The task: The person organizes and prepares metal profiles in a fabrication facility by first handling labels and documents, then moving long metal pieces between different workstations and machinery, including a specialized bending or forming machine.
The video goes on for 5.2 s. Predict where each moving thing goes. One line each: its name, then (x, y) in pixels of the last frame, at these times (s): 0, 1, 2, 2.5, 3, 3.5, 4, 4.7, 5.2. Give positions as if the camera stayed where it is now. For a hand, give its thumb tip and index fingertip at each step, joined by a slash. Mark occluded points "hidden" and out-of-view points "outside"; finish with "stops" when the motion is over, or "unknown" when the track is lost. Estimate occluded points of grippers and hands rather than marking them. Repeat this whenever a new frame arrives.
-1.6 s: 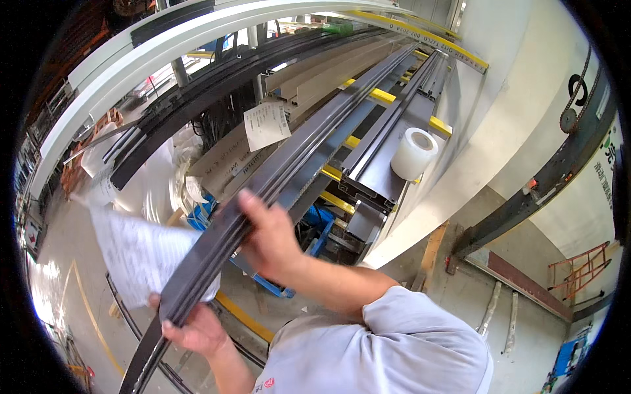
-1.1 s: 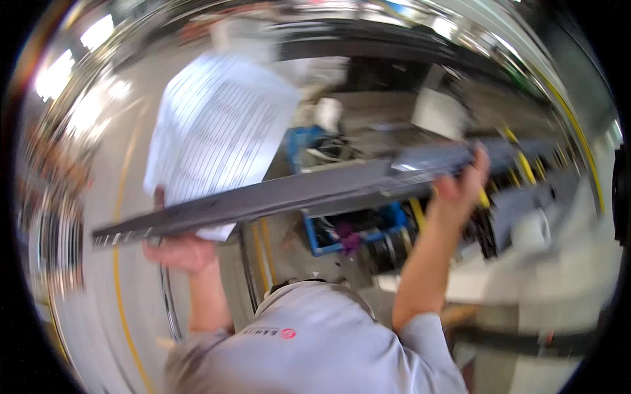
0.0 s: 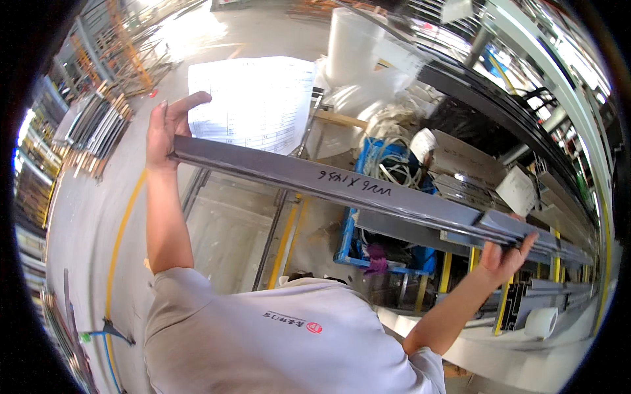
dark grey metal profile bundle: (424, 209) (530, 253) (540, 252) (544, 253) (545, 263) stops
large printed order sheet: (251, 103) (473, 183) (512, 190) (514, 187) (517, 204) (449, 192) (363, 227) (341, 238) (308, 210)
white printed label: hidden hidden hidden hidden hidden hidden (457, 249) (419, 205) (397, 237)
white printed label: hidden hidden hidden hidden hidden hidden (401, 207) (378, 205) (359, 234)
left hand: (161, 103)/(203, 96) (433, 182)/(441, 175) (490, 207)/(498, 200) (492, 204)/(500, 196) (497, 209)/(505, 208) (416, 173)/(430, 170) (326, 158)/(329, 156) (383, 186)/(389, 177) (381, 209)/(375, 209)
right hand: (535, 236)/(524, 221) (486, 229)/(479, 217) (517, 237)/(511, 228) (517, 234)/(512, 225) (520, 255)/(512, 242) (464, 243)/(463, 225) (448, 235)/(453, 212) (420, 211)/(422, 198) (396, 211)/(395, 205)

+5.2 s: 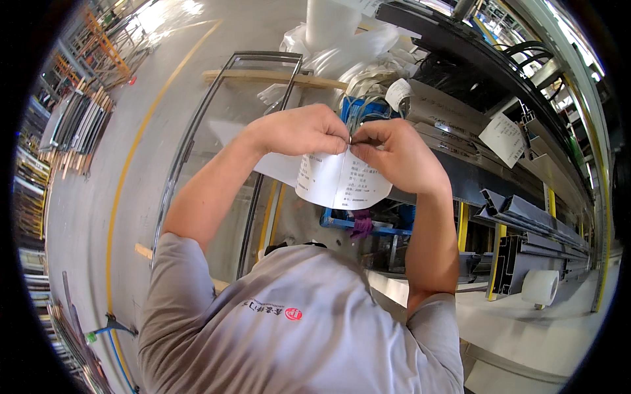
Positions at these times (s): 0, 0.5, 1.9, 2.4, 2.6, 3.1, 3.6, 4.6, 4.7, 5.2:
large printed order sheet: (261, 158) (280, 212) (205, 249) (187, 227) (157, 201) (174, 208) (196, 221) (224, 217) stops
white printed label: (363, 181) (362, 195) (245, 187) (215, 174) (220, 153) (217, 156) (248, 194) (249, 209) (247, 205) (269, 219)
white printed label: (318, 179) (317, 199) (196, 206) (187, 202) (179, 204) (187, 238) (195, 256) (191, 206) (191, 206) hidden
left hand: (341, 150)/(336, 152) (336, 155)/(340, 160) (199, 184)/(202, 192) (181, 186)/(185, 192) (169, 193)/(174, 197) (185, 229)/(187, 228) (210, 251)/(212, 252) (234, 201)/(240, 203) (232, 193)/(238, 196) (252, 186)/(258, 191)
right hand: (358, 151)/(358, 146) (344, 156)/(344, 159) (254, 154)/(260, 155) (222, 141)/(227, 143) (228, 120)/(232, 125) (223, 125)/(227, 129) (253, 167)/(255, 171) (259, 188)/(262, 189) (259, 183)/(262, 184) (297, 198)/(301, 198)

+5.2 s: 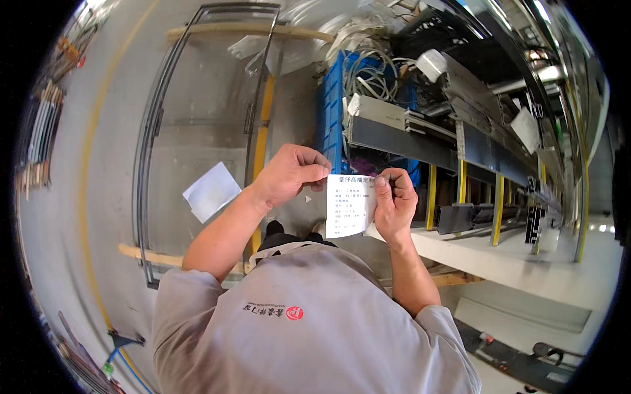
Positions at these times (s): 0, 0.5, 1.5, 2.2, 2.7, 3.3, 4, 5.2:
white printed label: (351, 205) (446, 230) (494, 255) (528, 254) (527, 252) (523, 249) (522, 246) hidden
roll of clear film: (547, 240) (547, 240) (547, 240) (547, 240) (547, 240) (547, 240) (543, 233) (417, 326)
left hand: (326, 170)/(329, 173) (428, 199)/(422, 201) (466, 227)/(461, 231) (522, 227)/(519, 229) (514, 222)/(510, 224) (502, 217)/(500, 218) (420, 207)/(420, 212) (420, 314)/(415, 319)
right hand: (379, 179)/(379, 177) (420, 215)/(434, 201) (482, 235)/(489, 235) (535, 236)/(535, 235) (529, 240)/(531, 235) (538, 252)/(540, 250) (536, 239)/(554, 225) (417, 334)/(429, 331)

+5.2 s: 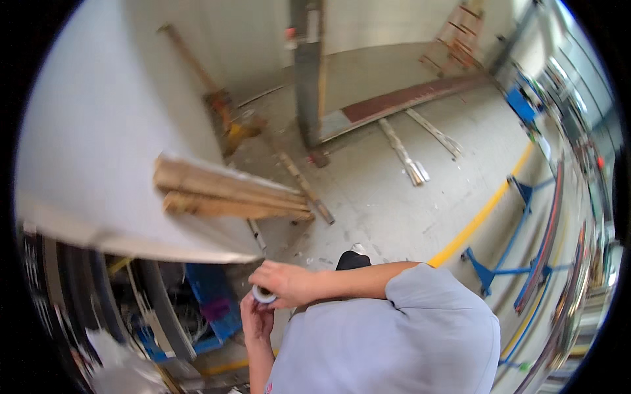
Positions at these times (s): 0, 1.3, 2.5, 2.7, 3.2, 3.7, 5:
roll of clear film: (264, 293) (507, 147) (546, 125) (545, 123) (545, 111) (550, 110) (538, 92)
left hand: (251, 289)/(262, 286) (502, 141)/(504, 146) (545, 120)/(544, 123) (545, 118)/(544, 121) (546, 106)/(546, 109) (551, 104)/(550, 107) (550, 123)/(549, 125)
right hand: (268, 303)/(256, 282) (508, 147)/(507, 147) (548, 127)/(546, 127) (547, 124)/(546, 124) (551, 108)/(550, 109) (553, 108)/(552, 108) (538, 100)/(538, 99)

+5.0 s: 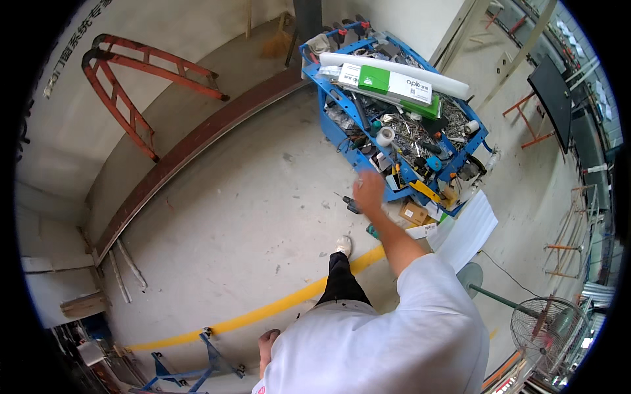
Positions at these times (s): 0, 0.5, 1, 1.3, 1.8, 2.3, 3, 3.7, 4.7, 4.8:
blue wheeled trolley with long profiles: (239, 389) (239, 389) (239, 389) (239, 389) outside outside (157, 289) stops
left hand: (276, 335)/(279, 334) (282, 356)/(285, 356) (306, 365)/(311, 362) (325, 363)/(330, 359) outside outside outside outside outside outside
right hand: (354, 187)/(360, 178) (306, 307)/(312, 299) (236, 305)/(236, 296) (230, 381)/(225, 380) (254, 390)/(250, 389) (248, 389)/(245, 385) outside outside outside outside

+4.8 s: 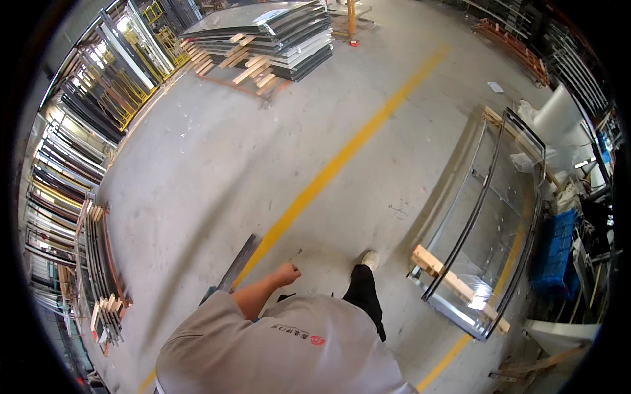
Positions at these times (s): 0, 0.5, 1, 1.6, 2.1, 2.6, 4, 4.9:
large printed order sheet: (495, 87) (495, 87) (495, 87) (495, 87) (495, 87) (495, 87) (505, 93) (511, 113)
left hand: (299, 273)/(296, 274) (347, 189)/(344, 196) (394, 86)/(390, 88) (423, 63)/(420, 62) (461, 39)/(459, 38) (487, 48)/(485, 48) (481, 56)/(481, 58) (494, 64)/(493, 64)
right hand: (373, 343)/(374, 344) (463, 191)/(462, 193) (453, 131)/(451, 136) (480, 82)/(480, 85) (489, 73)/(488, 75) (500, 69)/(499, 72) (500, 95)/(499, 98) (507, 116)/(508, 121)

